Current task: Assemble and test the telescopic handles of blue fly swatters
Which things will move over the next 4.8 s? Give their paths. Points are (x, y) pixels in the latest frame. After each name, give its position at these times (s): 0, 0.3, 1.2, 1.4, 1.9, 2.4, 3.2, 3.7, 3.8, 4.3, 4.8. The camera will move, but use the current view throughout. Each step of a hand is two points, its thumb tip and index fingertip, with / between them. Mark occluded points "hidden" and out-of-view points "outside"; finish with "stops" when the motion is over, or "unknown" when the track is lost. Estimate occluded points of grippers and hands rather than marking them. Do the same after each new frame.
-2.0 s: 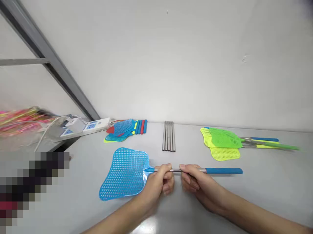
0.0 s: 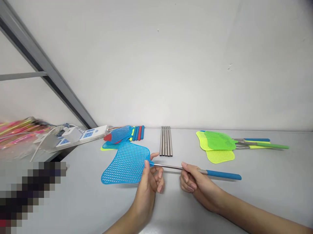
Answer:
blue fly swatter with telescopic metal handle: (156, 165) (159, 165) (153, 174) (152, 176) (147, 187) (147, 180) (147, 176) (146, 173) (146, 172) (145, 169) (144, 168)
left hand: (148, 159)/(158, 155) (153, 160)/(160, 155) (170, 169)/(180, 175) (171, 171)/(176, 183) (171, 173)/(167, 202) (168, 170)/(162, 190) (164, 166)/(160, 184) (163, 165)/(158, 181) (163, 164)/(156, 180) (160, 163)/(154, 176) (159, 162)/(152, 176)
right hand: (183, 162)/(188, 180) (183, 164)/(192, 184) (181, 168)/(186, 194) (178, 173)/(184, 197) (175, 178)/(182, 203) (176, 173)/(186, 194) (177, 170)/(191, 187) (179, 168)/(193, 185) (178, 167)/(193, 184) (179, 165)/(192, 181) (182, 165)/(193, 179)

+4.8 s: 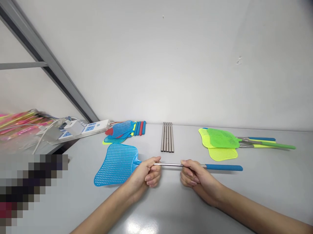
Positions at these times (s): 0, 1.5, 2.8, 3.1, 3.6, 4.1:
blue fly swatter with telescopic metal handle: (145, 163) (142, 175) (139, 168) (139, 167) (141, 168) (141, 169)
left hand: (160, 158)/(152, 171) (177, 169)/(182, 195) (162, 159)/(160, 178) (161, 158)/(159, 176) (166, 158)/(161, 178) (165, 164)/(158, 179)
right hand: (183, 161)/(194, 176) (178, 171)/(186, 194) (178, 166)/(189, 181) (179, 164)/(189, 179) (180, 163)/(190, 182) (183, 162)/(187, 184)

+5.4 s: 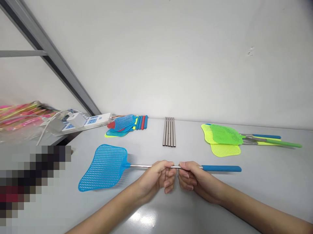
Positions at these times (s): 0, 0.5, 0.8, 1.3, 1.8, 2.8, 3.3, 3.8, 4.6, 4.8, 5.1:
blue fly swatter with telescopic metal handle: (140, 166) (140, 162) (140, 162) (139, 159) (139, 159) (139, 168) stops
left hand: (173, 163)/(170, 178) (169, 162)/(163, 173) (168, 161)/(162, 171) (165, 158)/(156, 168) (165, 158)/(155, 169) (177, 162)/(172, 181) (176, 162)/(173, 180) stops
right hand: (180, 163)/(191, 178) (180, 163)/(191, 176) (180, 162)/(190, 174) (182, 161)/(191, 173) (182, 161)/(192, 174) (183, 160)/(184, 185) (181, 161)/(183, 183) (181, 161)/(186, 181) stops

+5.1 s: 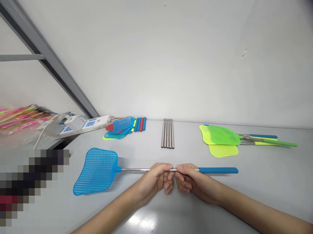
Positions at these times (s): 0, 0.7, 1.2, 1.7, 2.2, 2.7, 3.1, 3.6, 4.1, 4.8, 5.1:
left hand: (172, 165)/(170, 181) (173, 165)/(170, 180) (171, 167)/(172, 169) (170, 168)/(171, 169) (172, 164)/(172, 164) (172, 162)/(172, 171) (174, 162)/(171, 172) (173, 162)/(170, 178) stops
right hand: (177, 166)/(185, 182) (177, 165)/(185, 183) (176, 166)/(184, 182) (176, 165)/(184, 182) (177, 163)/(183, 181) (179, 159)/(184, 180) (180, 159)/(184, 182) (179, 161)/(185, 181) stops

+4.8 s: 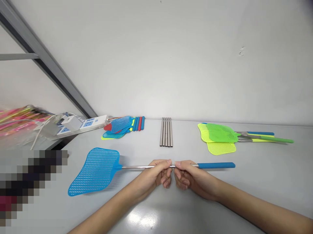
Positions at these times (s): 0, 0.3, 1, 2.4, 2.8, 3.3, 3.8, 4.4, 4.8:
left hand: (172, 160)/(168, 177) (172, 159)/(168, 177) (172, 157)/(165, 176) (170, 158)/(164, 176) (171, 158)/(164, 176) (170, 158)/(162, 175) (170, 171)/(166, 176) (175, 176)/(169, 179) (174, 171)/(173, 178)

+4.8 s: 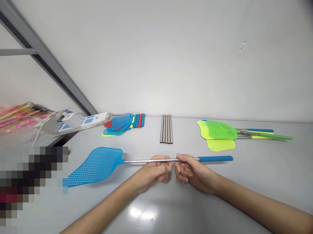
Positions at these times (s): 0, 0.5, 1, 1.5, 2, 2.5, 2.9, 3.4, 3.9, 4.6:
blue fly swatter with telescopic metal handle: (139, 161) (140, 159) (139, 159) (140, 160) (140, 159) (140, 161) (140, 161) (140, 157) (136, 153) (136, 153)
left hand: (174, 166)/(173, 173) (174, 166)/(171, 173) (174, 163)/(172, 173) (175, 167)/(178, 173) (168, 151)/(173, 170) (172, 155)/(169, 176) (171, 153)/(166, 177) (166, 154)/(154, 168) (160, 149)/(148, 161) (157, 147)/(145, 162)
right hand: (178, 154)/(181, 172) (178, 153)/(181, 171) (178, 153)/(181, 172) (178, 153)/(181, 171) (177, 155)/(180, 172) (176, 157)/(179, 175) (176, 157)/(180, 175) (176, 156)/(187, 171) (178, 153)/(189, 167) (182, 151)/(189, 166)

